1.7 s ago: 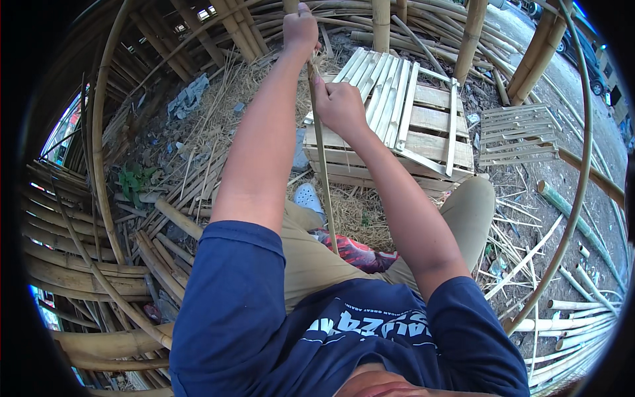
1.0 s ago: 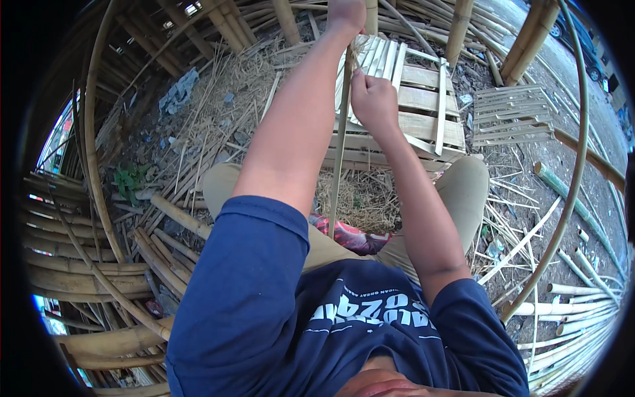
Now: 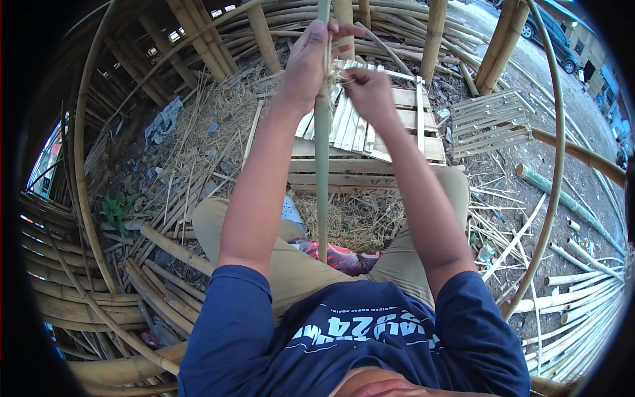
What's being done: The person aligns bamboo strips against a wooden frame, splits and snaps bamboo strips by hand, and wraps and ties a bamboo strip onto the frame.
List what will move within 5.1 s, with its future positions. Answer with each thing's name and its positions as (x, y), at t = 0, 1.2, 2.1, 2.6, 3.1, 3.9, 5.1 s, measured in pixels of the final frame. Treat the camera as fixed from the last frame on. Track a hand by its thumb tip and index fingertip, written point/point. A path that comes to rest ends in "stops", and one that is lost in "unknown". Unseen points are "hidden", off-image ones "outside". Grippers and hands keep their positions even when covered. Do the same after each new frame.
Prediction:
long split bamboo strip with fibre binding: (322, 124) (297, 126) (375, 120) (388, 119) (384, 122) stops
left hand: (319, 22)/(341, 31) (294, 84)/(300, 63) (371, 142)/(381, 137) (380, 171)/(389, 169) (367, 177)/(364, 157) (365, 182)/(348, 177) (366, 189)/(369, 184)
right hand: (338, 76)/(338, 77) (315, 137)/(322, 129) (372, 113)/(371, 119) (384, 142)/(387, 138) (380, 145)/(382, 143) (380, 152)/(386, 152) (378, 163)/(377, 169)

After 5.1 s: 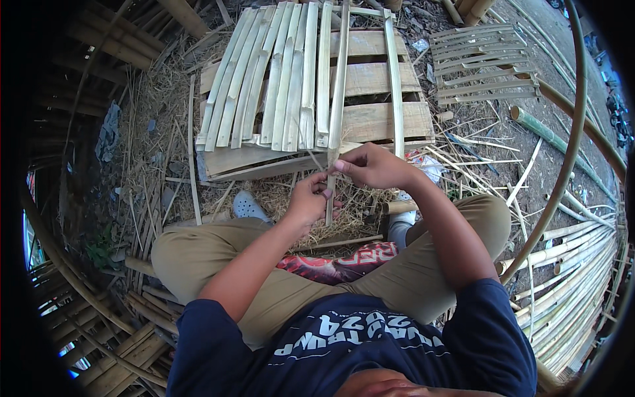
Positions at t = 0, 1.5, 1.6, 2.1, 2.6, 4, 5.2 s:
long split bamboo strip with fibre binding: (338, 99) (336, 101) (337, 101) (338, 99) (339, 101) (345, 108) (301, 102)
left hand: (327, 190)/(331, 177) (329, 189)/(333, 181) (329, 187)/(333, 180) (332, 186)/(335, 179) (330, 184)/(329, 167) (339, 178)/(339, 193) (342, 173)/(335, 203)
right hand: (336, 166)/(337, 168) (347, 182)/(352, 179) (346, 185)/(353, 182) (346, 179)/(353, 176) (327, 178)/(331, 185) (337, 191)/(338, 197) (349, 164)/(364, 192)

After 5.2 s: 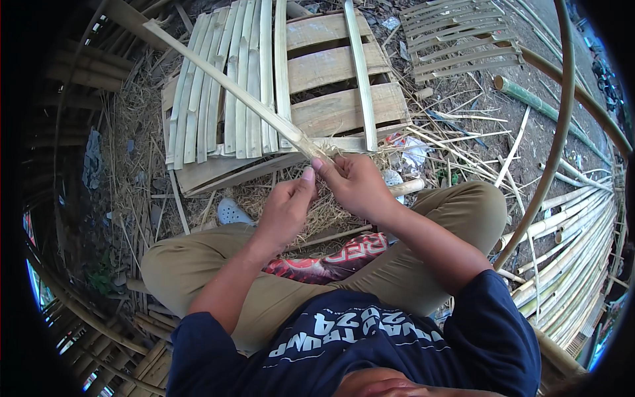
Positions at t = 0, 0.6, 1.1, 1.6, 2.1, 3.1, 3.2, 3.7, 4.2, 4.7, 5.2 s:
long split bamboo strip with fibre binding: (256, 105) (262, 86) (263, 92) (275, 76) (322, 84) (311, 94) (312, 92) (311, 100) (302, 106) stops
left hand: (309, 174)/(307, 206) (300, 159)/(307, 189) (310, 165)/(318, 196) (315, 153)/(309, 161) (331, 170)/(335, 178) (314, 173)/(321, 182) (316, 175)/(324, 184) (322, 186)/(326, 185) (317, 188)/(322, 186) (315, 188)/(319, 186) (310, 194)/(314, 190)
right hand: (316, 163)/(337, 190) (302, 143)/(314, 172) (310, 149)/(319, 176) (325, 142)/(340, 168) (329, 177)/(329, 175) (324, 169)/(332, 157) (324, 170)/(331, 158) (322, 169)/(332, 159) (316, 173)/(322, 155) (314, 172)/(322, 153) (310, 177)/(316, 146)

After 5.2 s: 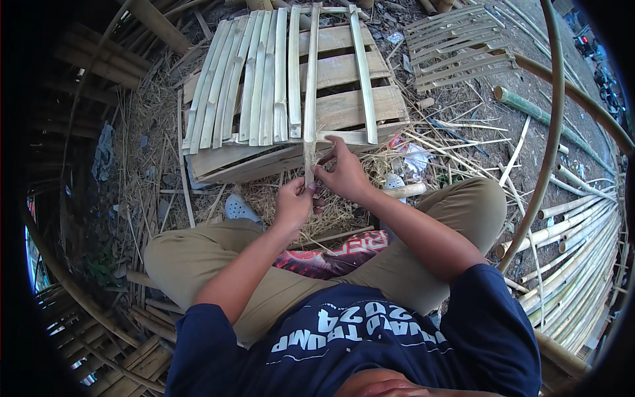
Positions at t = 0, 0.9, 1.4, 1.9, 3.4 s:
long split bamboo strip with fibre binding: (311, 101) (319, 96) (334, 90) (332, 97) (311, 94)
left hand: (315, 184)/(319, 182) (307, 176)/(314, 164) (317, 187)/(323, 174) (305, 202)/(304, 175) (313, 185)/(290, 149)
right hand: (315, 168)/(322, 141) (324, 136)/(328, 129) (323, 130)/(327, 123) (319, 136)/(316, 134) (310, 145)/(312, 134)

